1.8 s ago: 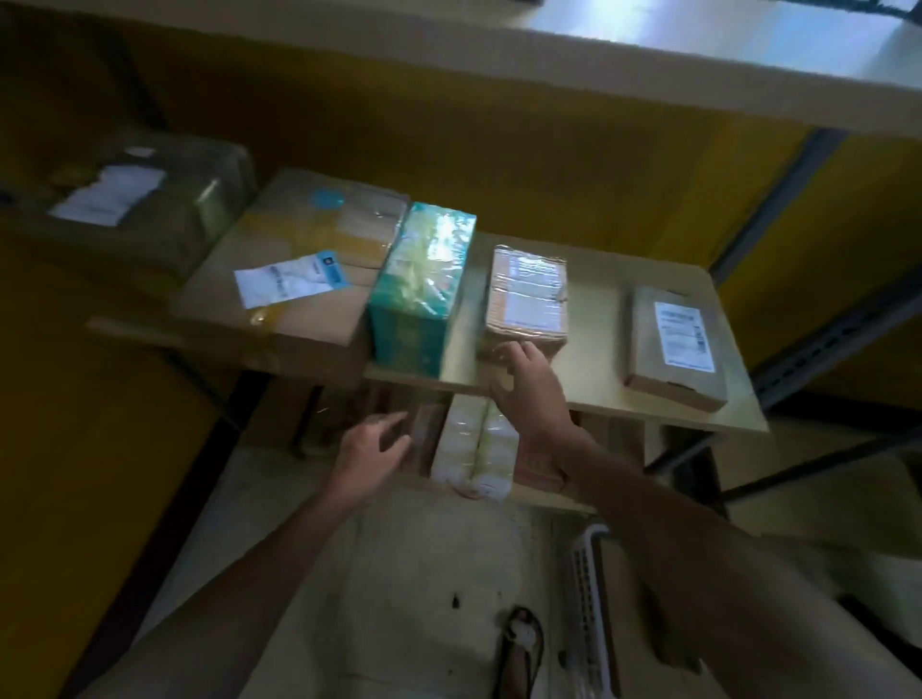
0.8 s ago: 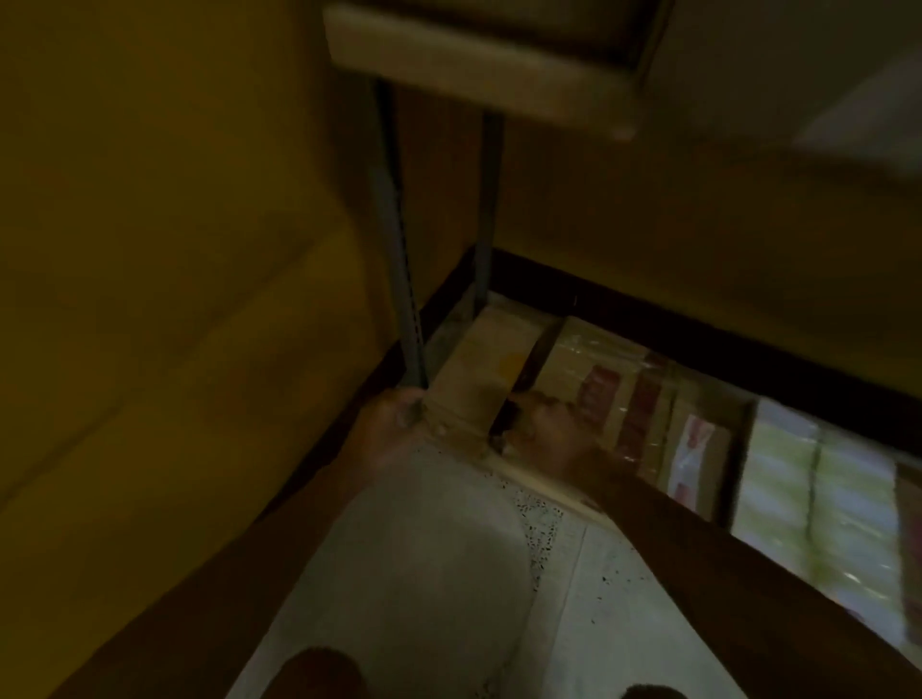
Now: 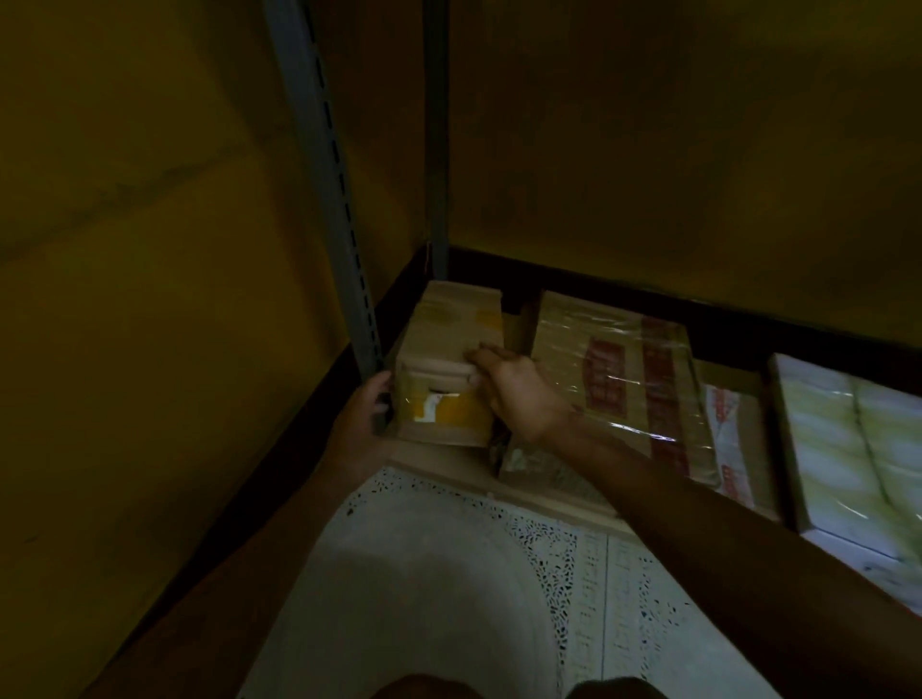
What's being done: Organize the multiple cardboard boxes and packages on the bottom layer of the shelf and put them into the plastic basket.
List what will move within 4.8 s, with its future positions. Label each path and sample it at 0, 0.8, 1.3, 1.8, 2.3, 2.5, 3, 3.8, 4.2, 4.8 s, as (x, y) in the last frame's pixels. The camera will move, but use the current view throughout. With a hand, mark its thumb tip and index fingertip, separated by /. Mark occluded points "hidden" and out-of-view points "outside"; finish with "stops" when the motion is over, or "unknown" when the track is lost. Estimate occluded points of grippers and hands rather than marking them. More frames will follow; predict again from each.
long brown box with white label and yellow tape: (448, 363) (452, 407) (453, 365) (850, 381) outside outside outside hidden hidden hidden
large cardboard box with red stripes: (612, 396) (612, 396) (612, 396) (612, 396) (612, 396) (612, 396) (612, 396) (612, 396) (596, 407) (609, 397)
left hand: (404, 425)/(390, 371) (426, 435)/(396, 371) (431, 353)/(386, 314) (850, 436)/(816, 300) outside unknown
right hand: (476, 375)/(462, 351) (517, 276)/(499, 267) (485, 284)/(487, 279) outside/(897, 320) outside outside outside (906, 500)/outside (627, 488)/(640, 408) (737, 286)/(708, 300)

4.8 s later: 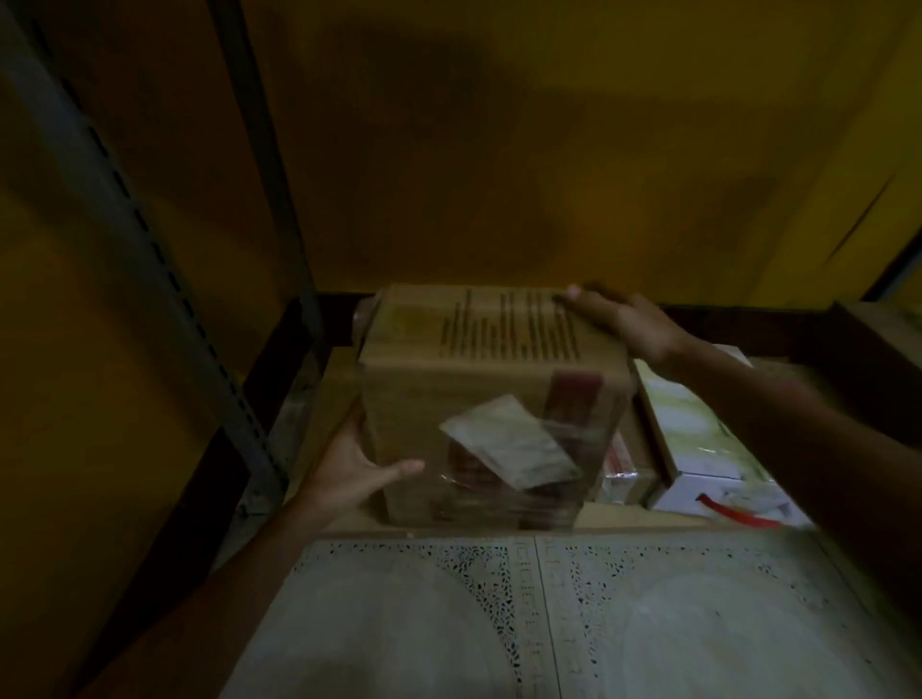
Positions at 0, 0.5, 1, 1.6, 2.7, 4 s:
large cardboard box with red stripes: (490, 408) (462, 417) (431, 419) (413, 424) stops
small cardboard box with red and white tape: (624, 464) (624, 464) (624, 464) (609, 440) (712, 453) outside
left hand: (426, 464)/(393, 404) (391, 425)/(365, 391) (391, 493)/(349, 439) (585, 519)/(611, 461) (682, 498)/(638, 415) outside
right hand: (563, 288)/(548, 304) (523, 337)/(530, 311) (501, 400)/(507, 390) (633, 481)/(612, 442) (738, 396)/(749, 383) outside

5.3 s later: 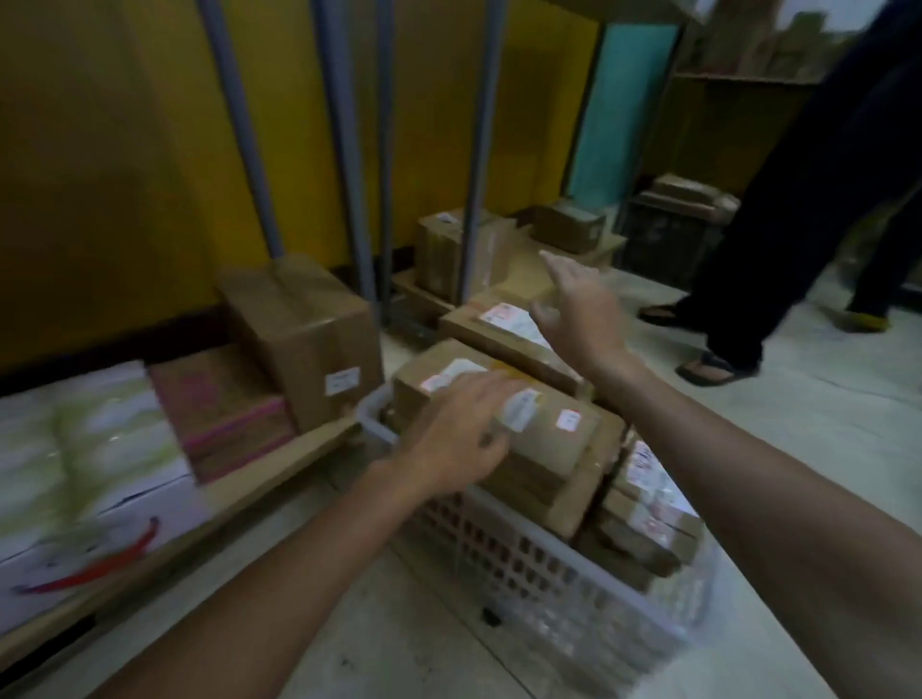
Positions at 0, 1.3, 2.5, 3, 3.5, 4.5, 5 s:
white and green carton with red handle: (79, 490) outside outside outside outside stops
pink and brown box: (219, 411) (219, 411) (219, 411) (219, 411) (164, 443) (154, 453) (169, 471)
left hand: (504, 428)/(523, 374) outside outside outside (77, 563)/(97, 520) (40, 448)/(13, 434) (38, 464)/(25, 452)
right hand: (536, 299)/(546, 249) (34, 491)/(20, 458) outside/(44, 435) outside/(14, 463) (163, 494)/(137, 438) (101, 379)/(124, 331) (117, 427)/(149, 360)

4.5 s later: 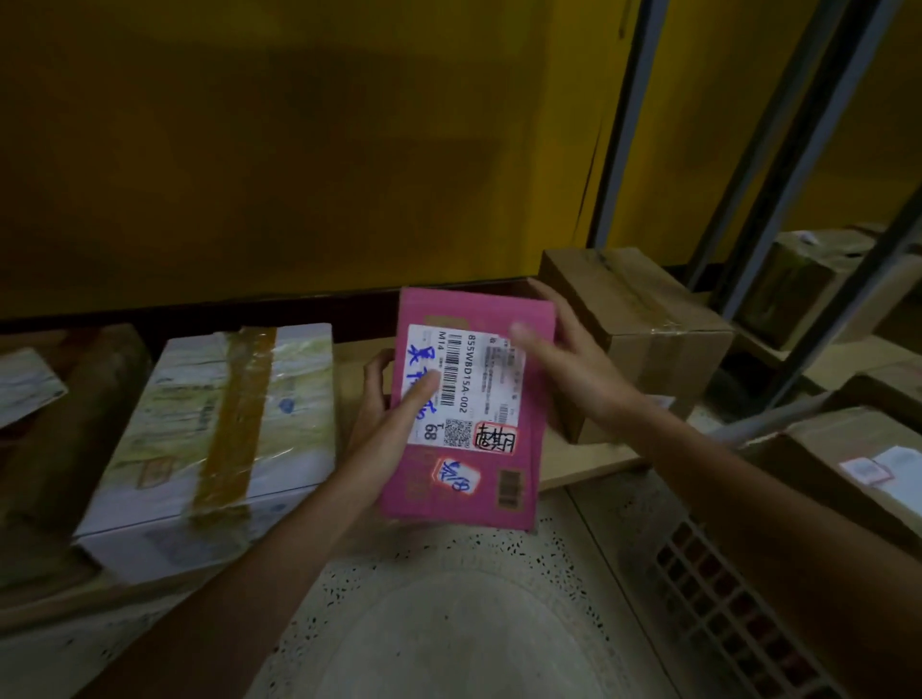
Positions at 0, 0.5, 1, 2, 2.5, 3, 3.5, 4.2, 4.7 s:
pink and brown box: (468, 408) (463, 428) (487, 424) outside (896, 427) outside stops
plain brown taped box with small white sticker: (634, 331) (634, 331) (634, 331) (634, 331) (634, 331) (634, 331) (581, 333) (492, 364) (498, 364)
left hand: (439, 376)/(408, 352) (430, 390)/(412, 372) (469, 480)/(427, 386) outside outside (719, 344)/(715, 318) (587, 376)/(527, 307) (463, 408)/(432, 393) (469, 299)/(427, 255)
right hand: (516, 327)/(522, 283) (491, 380)/(518, 319) (514, 365)/(530, 337) outside outside (830, 284)/(829, 234) (631, 345)/(643, 313) (551, 313)/(549, 288) (541, 255)/(577, 193)

